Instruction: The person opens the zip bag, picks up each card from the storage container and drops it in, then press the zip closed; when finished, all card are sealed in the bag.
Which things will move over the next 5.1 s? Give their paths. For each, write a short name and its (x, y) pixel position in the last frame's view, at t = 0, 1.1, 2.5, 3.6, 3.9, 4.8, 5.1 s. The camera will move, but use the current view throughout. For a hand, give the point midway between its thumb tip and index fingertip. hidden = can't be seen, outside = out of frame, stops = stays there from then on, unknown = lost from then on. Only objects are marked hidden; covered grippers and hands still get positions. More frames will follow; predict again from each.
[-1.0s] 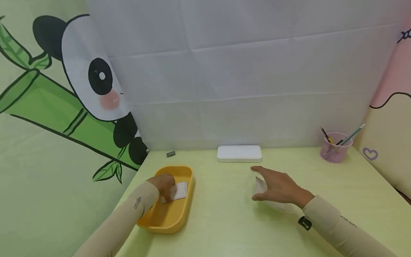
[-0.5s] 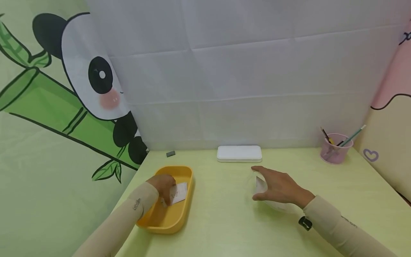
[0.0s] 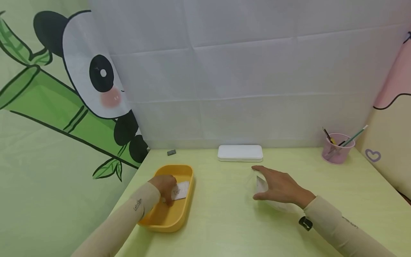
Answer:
white card with writing: (180, 190) (178, 180) (238, 178) (251, 187) (251, 186) (256, 188) (257, 190)
left hand: (167, 196) (167, 184) (221, 181) (236, 190) (236, 186) (242, 193) (243, 195)

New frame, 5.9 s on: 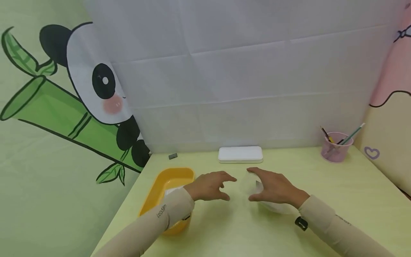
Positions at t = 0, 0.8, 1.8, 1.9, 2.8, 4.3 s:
white card with writing: (173, 192) (173, 192) (181, 193) (181, 194) (181, 183) (238, 186)
left hand: (227, 189) (179, 189) (171, 197) (171, 197) (170, 186) (225, 186)

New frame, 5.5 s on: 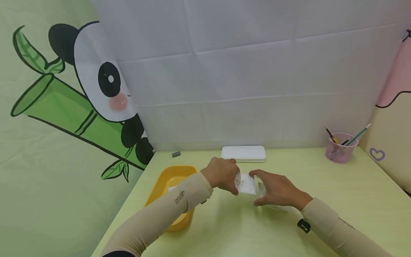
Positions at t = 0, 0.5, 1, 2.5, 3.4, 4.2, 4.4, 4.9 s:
white card with writing: (244, 183) (246, 184) (247, 184) (252, 186) (254, 188) (255, 188) hidden hidden
left hand: (229, 185) (231, 186) (232, 186) (240, 190) (241, 193) (242, 192) (235, 184) (186, 185)
right hand: (246, 188) (243, 187) (243, 186) (241, 183) stops

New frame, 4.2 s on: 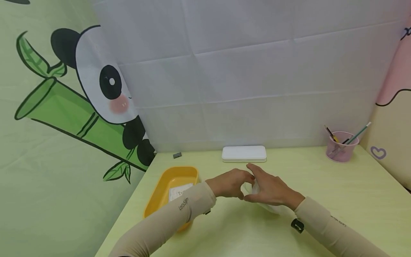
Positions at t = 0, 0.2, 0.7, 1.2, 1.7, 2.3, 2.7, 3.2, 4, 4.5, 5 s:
clear plastic zip bag: (259, 194) (259, 193) (258, 193) (258, 192) (260, 192) (260, 192) (260, 192) (261, 192) (260, 193) (261, 189) (264, 181)
white card with writing: (180, 193) (180, 193) (180, 193) (182, 190) (183, 190) (183, 187) (182, 179) (189, 170) (225, 180) (243, 179) (263, 167)
left hand: (242, 192) (235, 184) (187, 185) (174, 192) (171, 195) (172, 190) (173, 182) (180, 173) (218, 179) (230, 181) (242, 177)
right hand: (239, 180) (240, 180) (240, 181) (240, 180) (242, 180) (243, 180) (243, 180) (244, 180) (242, 181) (243, 178) (245, 171)

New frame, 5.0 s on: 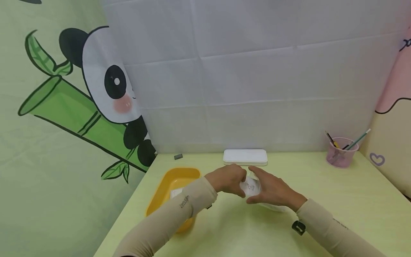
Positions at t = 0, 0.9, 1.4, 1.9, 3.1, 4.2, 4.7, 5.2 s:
clear plastic zip bag: (260, 195) (266, 186) (262, 191) (254, 207) (255, 210) (265, 194) stops
white card with writing: (250, 187) (259, 179) (259, 185) hidden hidden hidden hidden hidden
left hand: (237, 189) (249, 184) (244, 191) (226, 194) (170, 196) (175, 197) (175, 197) (173, 192)
right hand: (241, 183) (246, 175) (243, 181) (236, 192) (238, 195) (247, 182) stops

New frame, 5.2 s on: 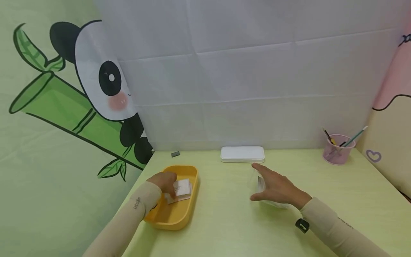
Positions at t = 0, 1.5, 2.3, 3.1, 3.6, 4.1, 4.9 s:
clear plastic zip bag: (263, 191) (257, 202) (258, 199) (259, 196) (260, 196) (258, 196) (256, 198)
white card with writing: (180, 188) (226, 186) (237, 187) (247, 188) (247, 187) (250, 188) (252, 190)
left hand: (170, 190) (215, 187) (225, 187) (234, 189) (231, 186) (235, 192) (235, 193)
right hand: (245, 180) (239, 188) (239, 187) (238, 185) (240, 185) (238, 184) (236, 186)

